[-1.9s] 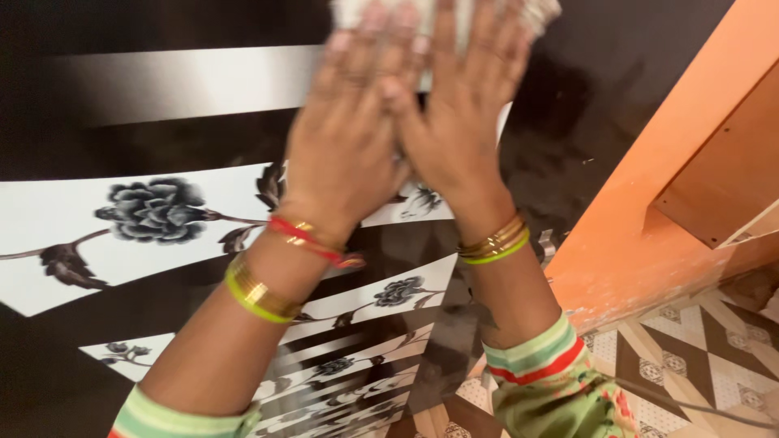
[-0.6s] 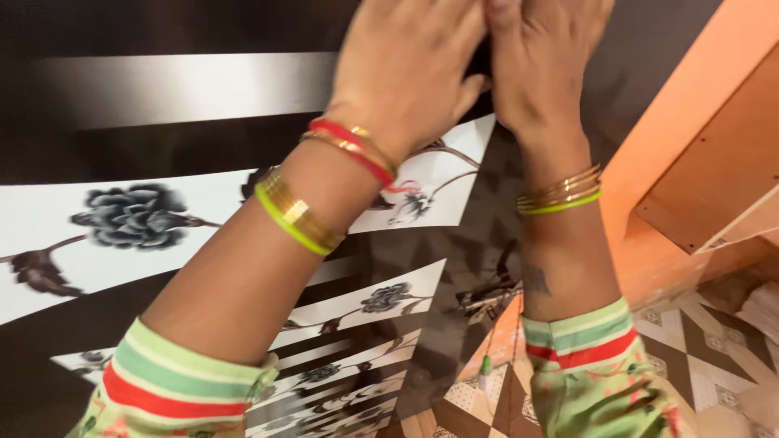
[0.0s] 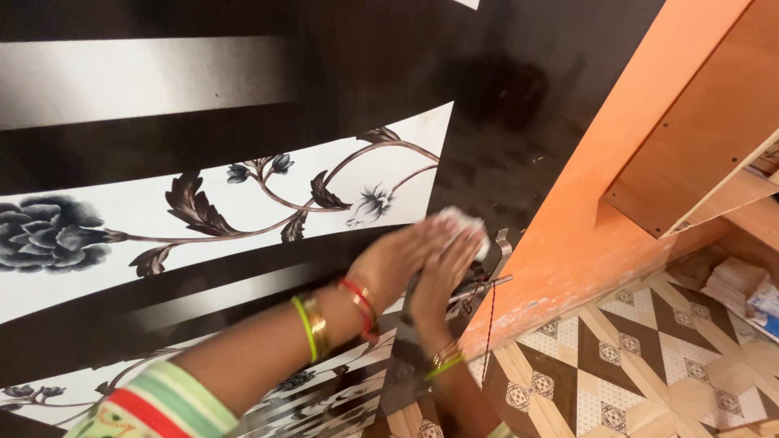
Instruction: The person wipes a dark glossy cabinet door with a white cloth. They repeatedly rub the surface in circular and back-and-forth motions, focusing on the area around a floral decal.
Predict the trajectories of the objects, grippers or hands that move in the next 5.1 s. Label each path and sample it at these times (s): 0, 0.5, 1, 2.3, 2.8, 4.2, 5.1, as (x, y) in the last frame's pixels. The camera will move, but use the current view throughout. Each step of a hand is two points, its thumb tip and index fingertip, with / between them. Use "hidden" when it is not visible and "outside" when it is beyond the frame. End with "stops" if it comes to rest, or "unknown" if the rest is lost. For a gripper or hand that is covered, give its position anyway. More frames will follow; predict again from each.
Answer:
white cloth: (453, 235) (445, 197) outside (419, 130) (404, 291) (99, 269) (394, 164)
left hand: (405, 273)/(449, 240) (388, 259)/(430, 196) (275, 100)/outside (414, 208)/(402, 147) (378, 329)/(391, 288) (171, 333)/(97, 296) (377, 233)/(376, 172)
right hand: (435, 251)/(469, 228) (423, 243)/(464, 185) (236, 20)/outside (408, 186)/(421, 121) (386, 317)/(406, 279) (87, 360)/(46, 283) (383, 204)/(405, 152)

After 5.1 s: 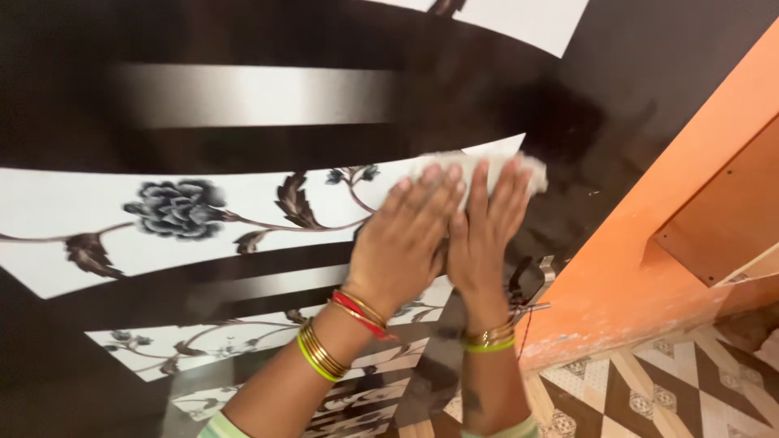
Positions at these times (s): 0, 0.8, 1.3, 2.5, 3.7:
white cloth: (472, 174) (394, 198) (230, 264) (479, 188) (388, 30)
left hand: (444, 237)/(456, 179) (375, 250)/(375, 199) (263, 296)/(211, 275) (455, 249)/(466, 191) unknown
right hand: (455, 210)/(483, 164) (369, 231)/(401, 184) (225, 313)/(214, 260) (458, 237)/(487, 181) (377, 89)/outside

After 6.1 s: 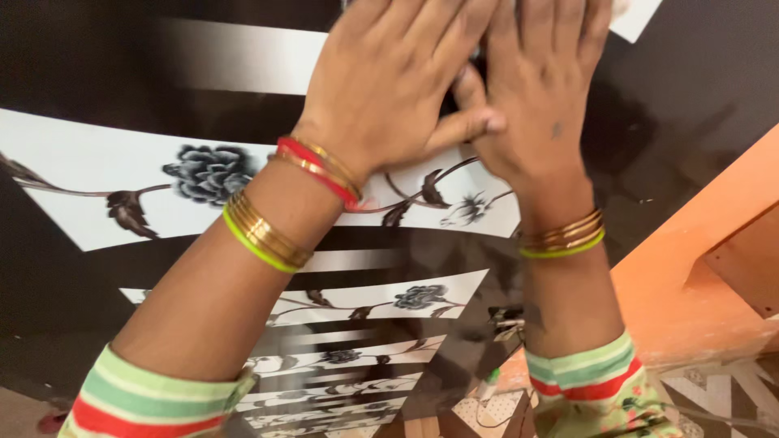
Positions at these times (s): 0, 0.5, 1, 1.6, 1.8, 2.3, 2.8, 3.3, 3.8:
white cloth: hidden (461, 189) (458, 268) (590, 152) (694, 61) (510, 258) (512, 243) (604, 46) (446, 34)
left hand: (505, 118)/outside (456, 276)/(466, 192) (449, 326)/(468, 270) (667, 122)/(645, 26) (665, 171)/(706, 46) (494, 320)/(528, 263) (490, 305)/(524, 244) (554, 152)/(584, 16) (446, 105)/outside
right hand: (458, 61)/outside (429, 241)/(462, 187) (434, 298)/(461, 260) (615, 75)/(657, 10) (622, 106)/(694, 32) (476, 280)/(519, 249) (475, 273)/(513, 233) (519, 96)/(579, 17) (408, 67)/outside

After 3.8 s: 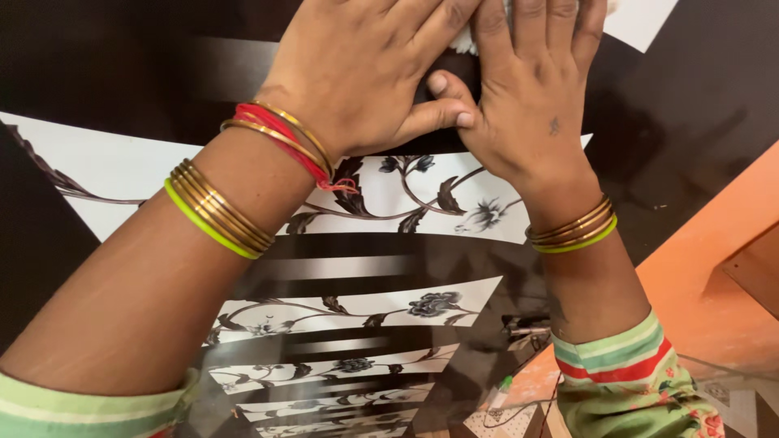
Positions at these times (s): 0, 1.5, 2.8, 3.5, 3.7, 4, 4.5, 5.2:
white cloth: (465, 30) (188, 159) (692, 101) (531, 264) (575, 203) (643, 25) outside (285, 262)
left hand: (466, 102)/outside (253, 248)/(179, 168) (678, 204)/(734, 95) (521, 324)/(554, 262) (558, 283)/(599, 205) (622, 162)/(674, 23) (350, 99)/outside (333, 303)/(267, 270)
right hand: (426, 64)/outside (227, 246)/(176, 156) (628, 147)/(708, 98) (493, 280)/(538, 252) (525, 226)/(576, 188) (557, 104)/(650, 17) (277, 90)/outside (318, 307)/(265, 258)

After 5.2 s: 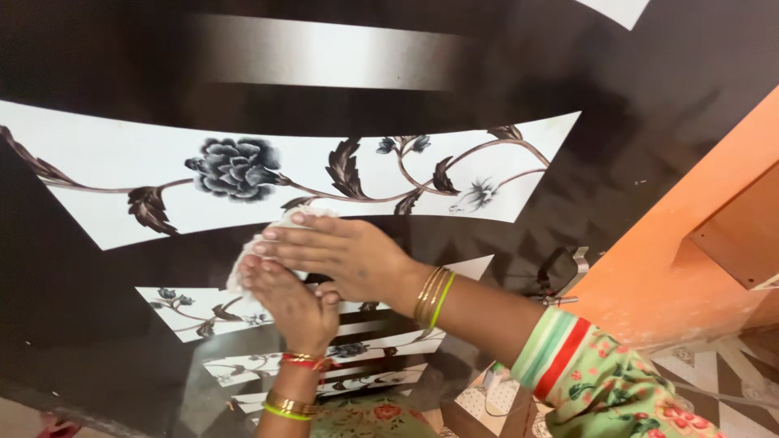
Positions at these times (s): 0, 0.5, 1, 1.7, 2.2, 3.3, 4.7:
white cloth: (280, 249) (382, 43) (467, 147) (531, 225) (507, 175) (227, 184) (530, 229)
left hand: (327, 287)/(263, 257) (454, 110)/(385, 35) (673, 55)/(623, 22) (525, 284)/(548, 222) (491, 247)/(520, 176) (273, 248)/(193, 182) (536, 287)/(545, 224)
right hand: (313, 291)/(261, 246) (422, 108)/(401, 39) (618, 31)/outside (503, 248)/(541, 216) (469, 217)/(514, 175) (261, 229)/(205, 171) (502, 253)/(534, 219)

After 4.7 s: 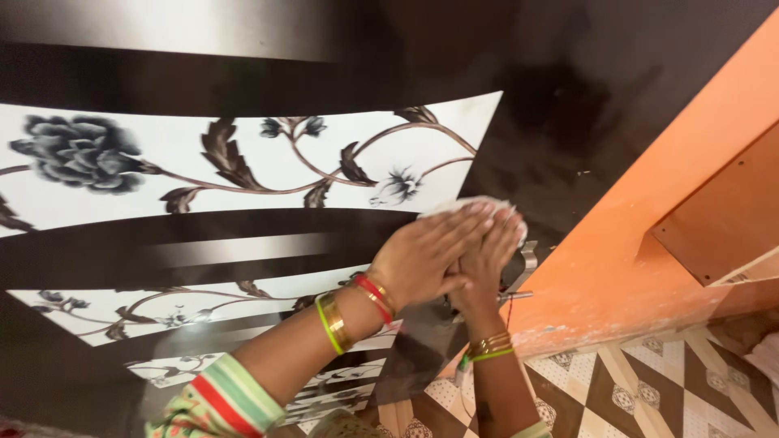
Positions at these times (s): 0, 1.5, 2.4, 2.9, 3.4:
white cloth: (475, 220) (137, 205) (470, 216) (441, 198) (248, 206)
left hand: (474, 283)/(487, 216) (181, 271)/(118, 204) (482, 272)/(480, 204) (452, 265)/(450, 185) (262, 264)/(238, 193)
right hand: (449, 245)/(484, 210) (138, 243)/(109, 194) (456, 241)/(482, 205) (401, 236)/(447, 189) (234, 262)/(243, 200)

